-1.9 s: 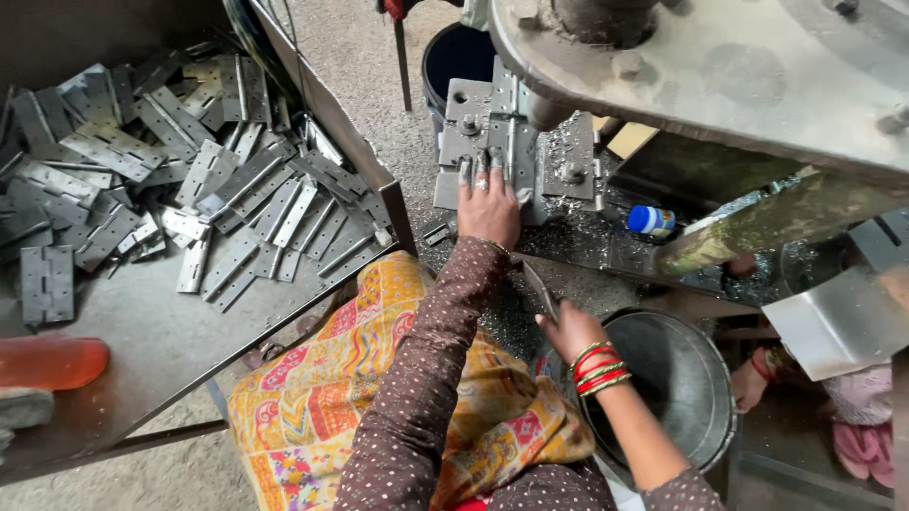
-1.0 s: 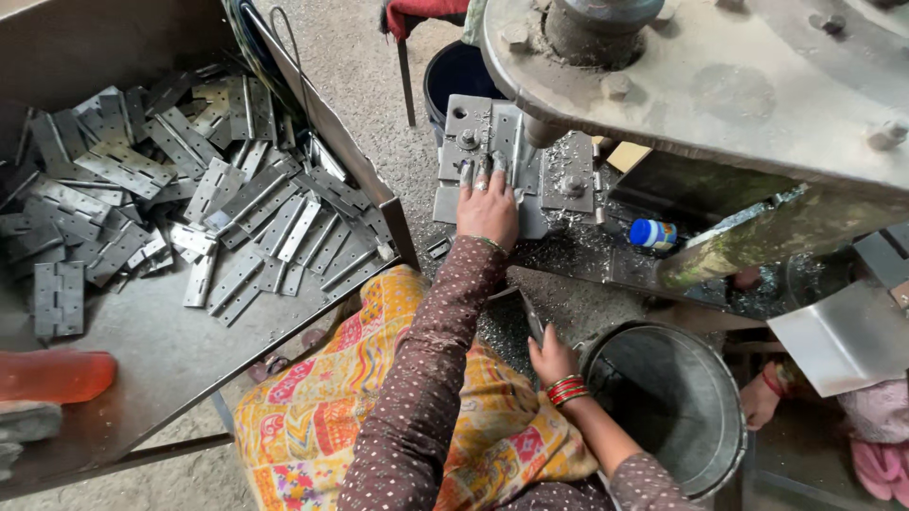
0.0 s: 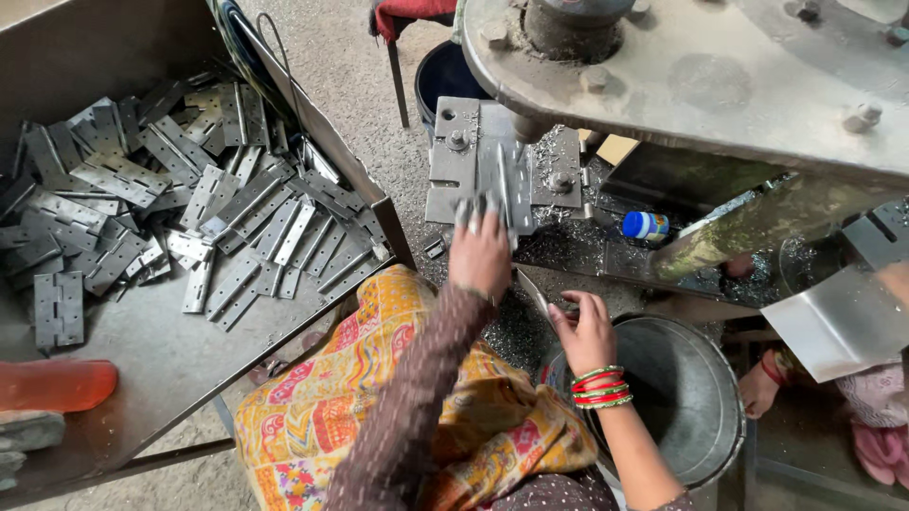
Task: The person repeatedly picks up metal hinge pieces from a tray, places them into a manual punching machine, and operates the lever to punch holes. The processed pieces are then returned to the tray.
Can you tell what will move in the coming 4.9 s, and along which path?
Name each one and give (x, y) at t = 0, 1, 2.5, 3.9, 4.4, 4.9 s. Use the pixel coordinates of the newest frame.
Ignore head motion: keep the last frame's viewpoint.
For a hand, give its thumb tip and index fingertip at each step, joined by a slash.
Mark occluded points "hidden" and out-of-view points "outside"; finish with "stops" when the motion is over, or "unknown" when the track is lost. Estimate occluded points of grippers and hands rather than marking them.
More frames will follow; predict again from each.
metal lever handle: (537, 295) (542, 300) (542, 303) (544, 306) (538, 314) (542, 293)
steel hinge: (503, 185) (497, 204) (503, 153) (507, 134) (497, 122) (497, 122)
steel hinge: (288, 230) (288, 230) (288, 230) (288, 230) (288, 230) (272, 218)
left hand: (497, 244)/(496, 224) (511, 235)/(488, 203) (500, 201)/(495, 185) (494, 172)/(494, 166) (491, 215)/(493, 201) (297, 243)/(262, 221)
right hand: (555, 308)/(570, 298) (555, 314)/(567, 303) (545, 337)/(566, 340) (541, 331)/(565, 330) (528, 336)/(545, 329) (532, 323)/(547, 323)

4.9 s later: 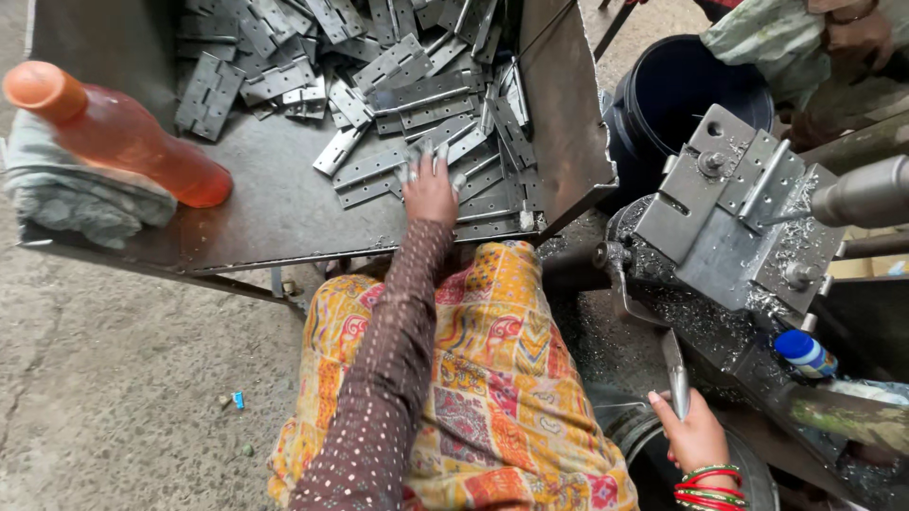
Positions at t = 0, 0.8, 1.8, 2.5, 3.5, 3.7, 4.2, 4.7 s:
metal lever handle: (676, 372) (690, 366) (662, 376) (655, 375) (634, 378) (628, 373) (617, 367) (634, 376)
steel hinge: (447, 143) (433, 171) (525, 237) (709, 261) (724, 230) (718, 228) (719, 229) (736, 214)
left hand: (458, 181)/(442, 143) (414, 193)/(405, 177) (509, 260)/(505, 236) (680, 302)/(680, 286) (694, 267)/(701, 240) (691, 272)/(686, 256) (689, 272)/(686, 257) (706, 258)/(698, 250)
right hand: (651, 395)/(661, 401) (665, 390)/(673, 397) (641, 397)/(656, 403) (639, 400)/(656, 408) (620, 390)/(634, 397) (616, 390)/(633, 396) (608, 382)/(622, 390) (623, 397)/(635, 402)

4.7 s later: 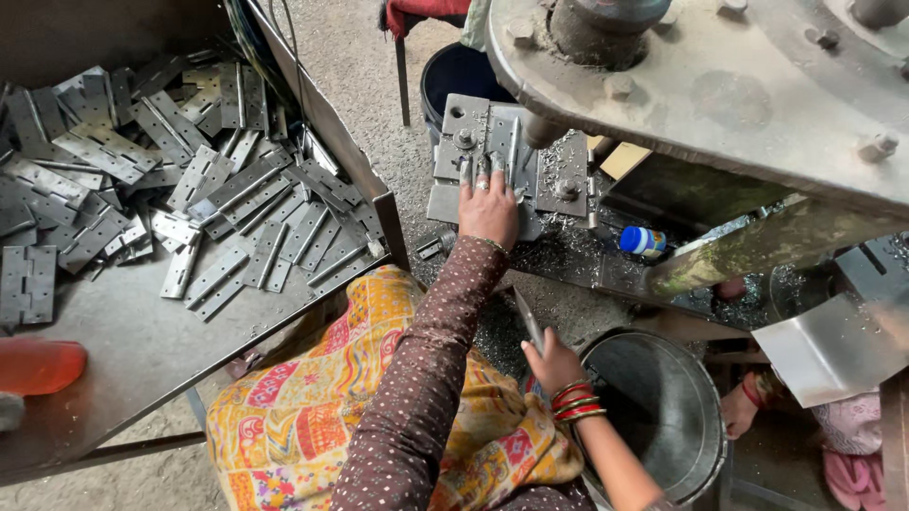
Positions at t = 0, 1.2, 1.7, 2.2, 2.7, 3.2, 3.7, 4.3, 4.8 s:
metal lever handle: (528, 319) (532, 305) (534, 300) (534, 307) (533, 307) (521, 321) (531, 310) (537, 313) (530, 319)
steel hinge: (513, 153) (507, 191) (514, 213) (456, 191) (493, 202) (508, 190) (503, 167) (510, 155) (515, 151)
left hand: (506, 198)/(501, 194) (510, 243)/(507, 228) (495, 247)/(508, 219) (516, 201)/(515, 192) (508, 242)/(486, 217) (499, 222)/(493, 206) (499, 203)/(493, 187) (501, 210)/(500, 201) (496, 211)/(496, 196)
right hand: (527, 341)/(541, 340) (538, 325)/(553, 318) (539, 323)/(555, 314) (534, 328)/(550, 317) (529, 332)/(551, 324) (523, 335)/(539, 333) (529, 335)/(548, 337) (533, 343)/(555, 341) (524, 343)/(540, 343)

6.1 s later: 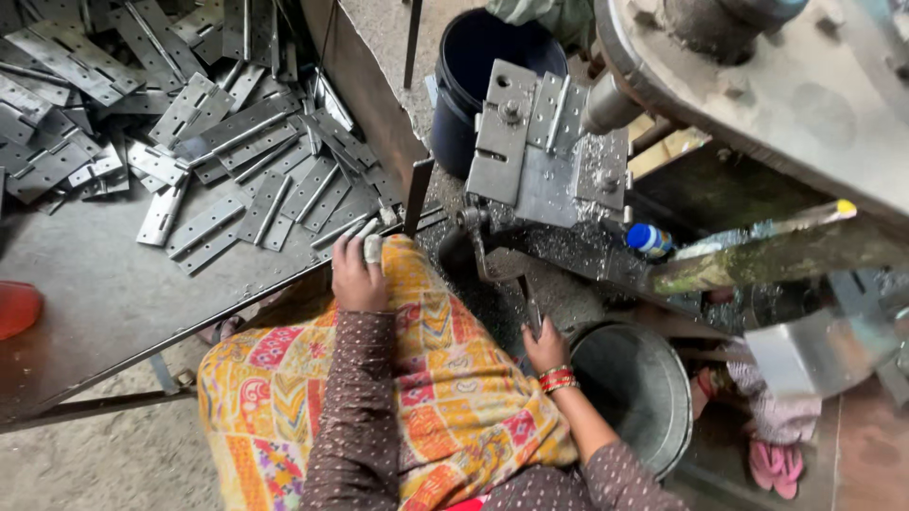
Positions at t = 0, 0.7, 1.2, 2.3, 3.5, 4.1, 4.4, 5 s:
metal lever handle: (531, 307) (556, 294) (560, 296) (553, 298) (536, 311) (543, 302) (528, 315) (522, 312)
steel hinge: (557, 114) (557, 114) (557, 114) (557, 114) (554, 91) hidden hidden hidden
steel hinge: (341, 139) (341, 139) (329, 140) (560, 197) (549, 160) (562, 136) (564, 141) (564, 117)
left hand: (372, 243)/(360, 234) (368, 216)/(337, 203) (335, 159)/(325, 164) (553, 247)/(540, 196) (532, 197)/(528, 182) (545, 185)/(538, 176) (539, 200)/(536, 188) (535, 178)/(531, 175)
right hand: (522, 326)/(536, 325) (548, 317)/(564, 323) (551, 317)/(561, 326) (549, 324)/(568, 325) (533, 333)/(548, 338) (539, 329)/(558, 331) (521, 335)/(535, 337) (512, 334)/(525, 337)

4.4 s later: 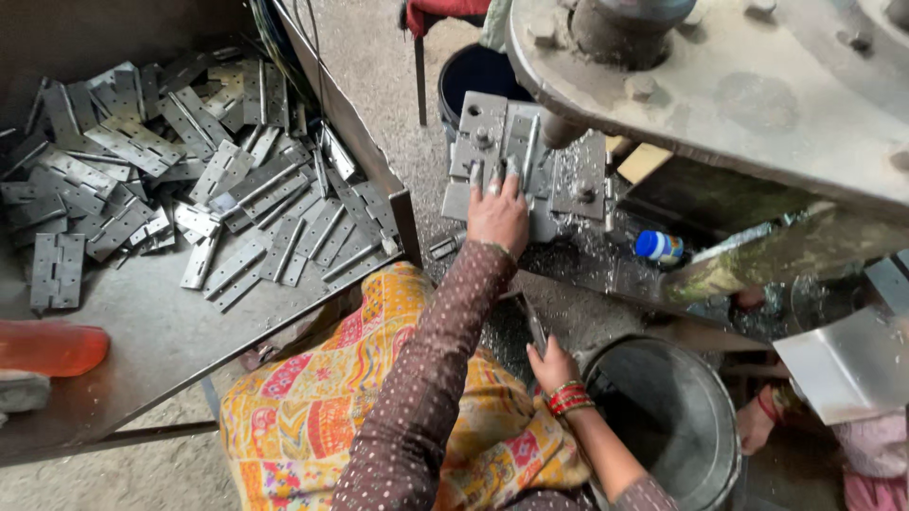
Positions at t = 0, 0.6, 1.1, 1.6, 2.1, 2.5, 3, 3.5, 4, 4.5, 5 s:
metal lever handle: (534, 325) (532, 323) (550, 307) (553, 305) (553, 315) (545, 315) (544, 314) (529, 330) (532, 327) (543, 322) (548, 311)
steel hinge: (530, 152) (530, 130) (526, 199) (534, 195) (506, 207) (522, 192) (519, 181) (516, 178) (526, 154) (527, 140) (527, 128)
left hand: (516, 210)/(515, 199) (514, 190)/(513, 187) (514, 257)/(514, 240) (543, 225)/(542, 220) (526, 230)/(497, 199) (517, 220)/(511, 203) (508, 229)/(504, 213) (508, 226)/(504, 212) (514, 207)/(513, 199) (517, 190)/(513, 188) (499, 221)/(501, 204)
right hand: (527, 345)/(544, 347) (522, 345)/(537, 348) (554, 322)/(574, 310) (557, 326)/(573, 313) (551, 329)/(569, 318) (540, 344)/(561, 335) (538, 346)/(558, 345) (524, 346)/(541, 345) (529, 344)/(545, 346) (539, 345)/(559, 349) (539, 341)/(553, 339)

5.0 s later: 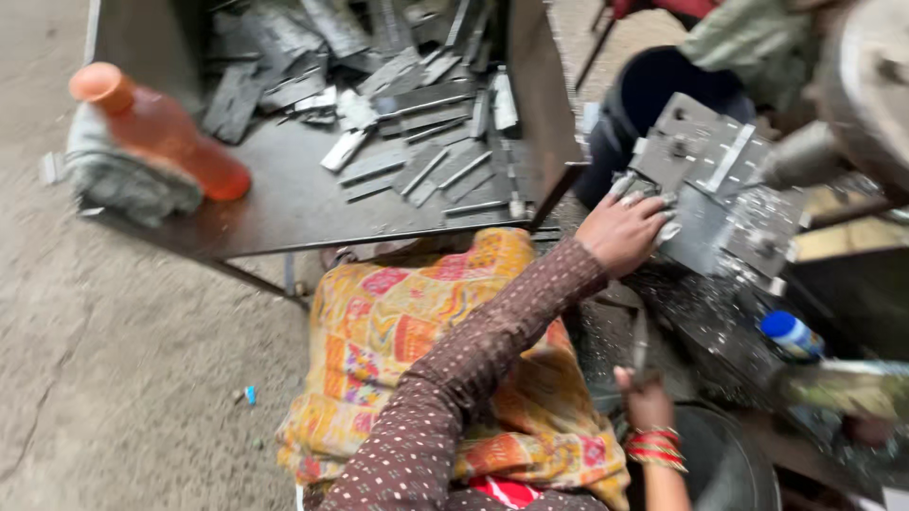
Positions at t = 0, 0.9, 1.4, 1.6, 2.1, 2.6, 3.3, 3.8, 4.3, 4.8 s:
metal lever handle: (639, 343) (683, 339) (670, 334) (659, 335) (657, 343) (650, 347) (651, 352) (652, 350) (643, 345) (624, 345)
steel hinge: (422, 172) (442, 158) (437, 159) (401, 172) (571, 165) (561, 174) (566, 178) (661, 223) (691, 220) (695, 212)
left hand: (655, 236)/(663, 221) (443, 176)/(424, 144) (430, 180)/(424, 158) (395, 177)/(386, 160) (551, 151)/(542, 135) (548, 157)/(539, 144) (554, 171)/(541, 162) (635, 252)/(642, 211) (681, 253)/(673, 227) (679, 252)/(674, 223)
right hand: (618, 367)/(630, 371) (663, 360)/(679, 361) (649, 353)/(667, 358) (642, 354)/(659, 362) (640, 360)/(654, 366) (637, 364)/(652, 366) (639, 365)/(657, 365) (636, 367)/(657, 373) (630, 365)/(650, 364) (612, 367)/(631, 368)

